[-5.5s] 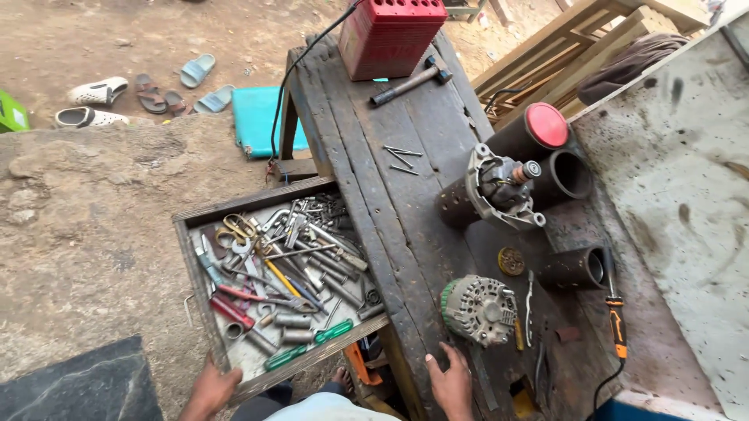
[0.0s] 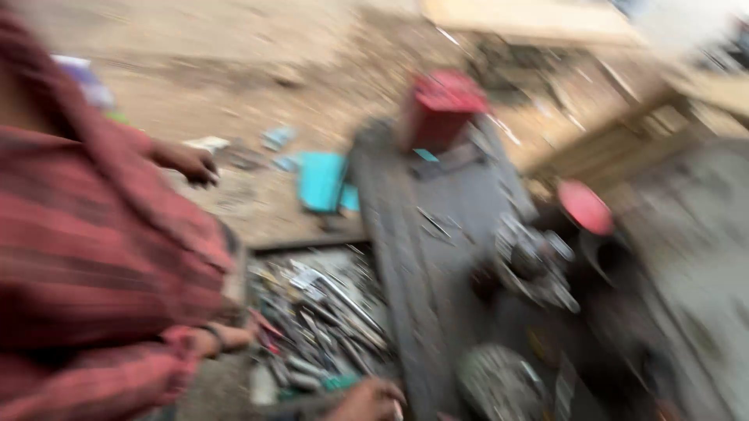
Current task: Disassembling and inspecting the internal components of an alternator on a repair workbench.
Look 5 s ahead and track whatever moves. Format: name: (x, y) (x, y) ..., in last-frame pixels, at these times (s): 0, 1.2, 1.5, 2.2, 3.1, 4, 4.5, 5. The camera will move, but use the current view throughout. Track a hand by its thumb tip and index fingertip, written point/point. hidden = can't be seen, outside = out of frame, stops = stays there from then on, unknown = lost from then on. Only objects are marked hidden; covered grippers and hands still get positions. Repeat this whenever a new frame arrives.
small silver nut: hidden outside outside (500, 387) (496, 385) (498, 386) (507, 394) (507, 394)
left hand: (395, 403)/(399, 398) outside outside (374, 412)/(371, 418) (383, 410)/(380, 414) (379, 410)/(375, 417) (379, 403)/(373, 409) (388, 415)/(383, 418)

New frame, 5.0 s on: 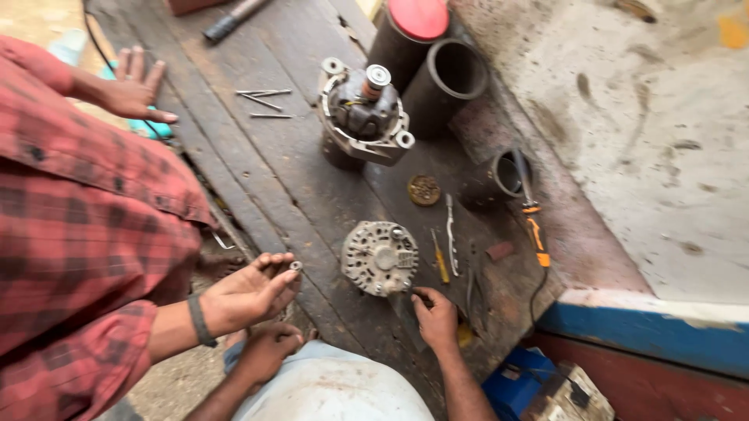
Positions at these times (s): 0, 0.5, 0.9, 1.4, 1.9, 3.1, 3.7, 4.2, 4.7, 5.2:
small steel flange nut: (296, 265) (296, 265) (336, 292) (389, 328) hidden hidden hidden hidden hidden hidden
left hand: (299, 341)/(298, 344) (318, 314)/(312, 305) (285, 271)/(278, 258) (401, 332)/(409, 303) (369, 339)/(370, 313) (286, 340)/(281, 327) (349, 308)/(347, 284) (373, 299)/(374, 278) stops
right hand: (415, 297)/(416, 290) (417, 296)/(419, 291) (441, 300)/(441, 295) (404, 331)/(397, 325) (414, 281)/(418, 273) (403, 254)/(404, 249) (396, 299)/(399, 291) (378, 298)/(382, 287) stops

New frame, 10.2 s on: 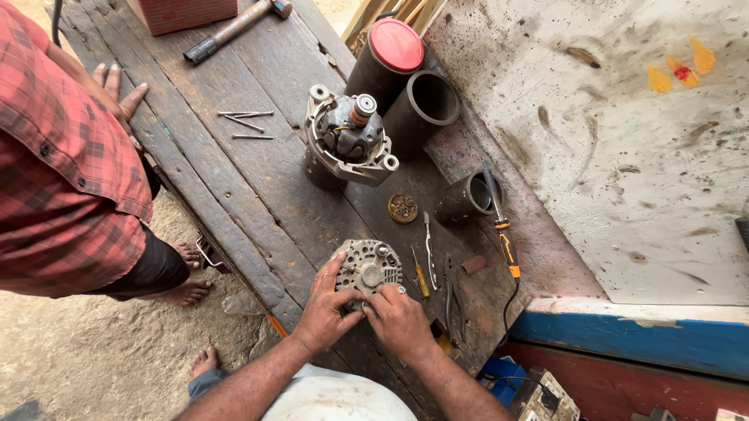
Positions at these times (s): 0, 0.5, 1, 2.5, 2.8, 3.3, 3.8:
wooden tool drawer: hidden hidden hidden hidden hidden (205, 254) (168, 301)
left hand: (363, 315)/(362, 299) (365, 313)/(364, 298) (364, 314)/(365, 296) (199, 235)/(206, 241) (210, 237)/(207, 239) (203, 263)/(163, 255) (99, 351)/(81, 339)
right hand: (367, 312)/(370, 301) (368, 312)/(373, 302) (369, 314)/(375, 301) (439, 398)/(439, 394) (415, 409)/(419, 401) (374, 394)/(381, 382) (334, 367)/(340, 356)

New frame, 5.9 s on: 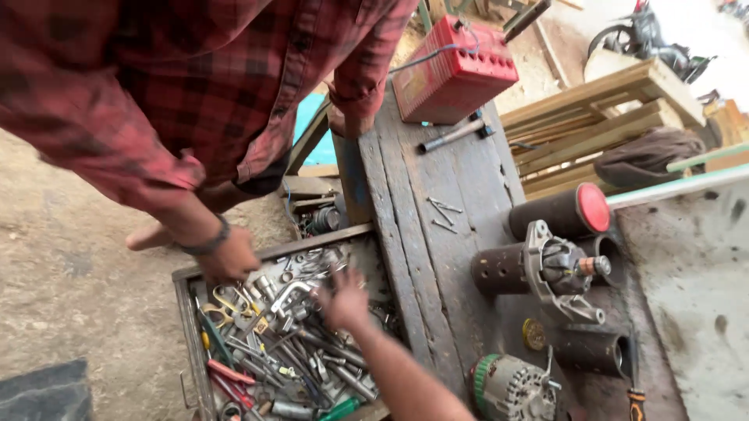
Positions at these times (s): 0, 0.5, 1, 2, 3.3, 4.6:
wooden tool drawer: (293, 339) (293, 339) (304, 348) (300, 353) (300, 358) (294, 356)
clear-handled screwdriver: hidden hidden (346, 348) (332, 407) (337, 417) (337, 417)
L-shaped steel socket wrench: (302, 289) (302, 289) (317, 318) (309, 335) stops
right hand: (317, 291)/(341, 263) (345, 368)/(368, 334) (339, 372)/(363, 349) outside/(342, 392) (362, 339)/(384, 313) (324, 343)/(350, 307)

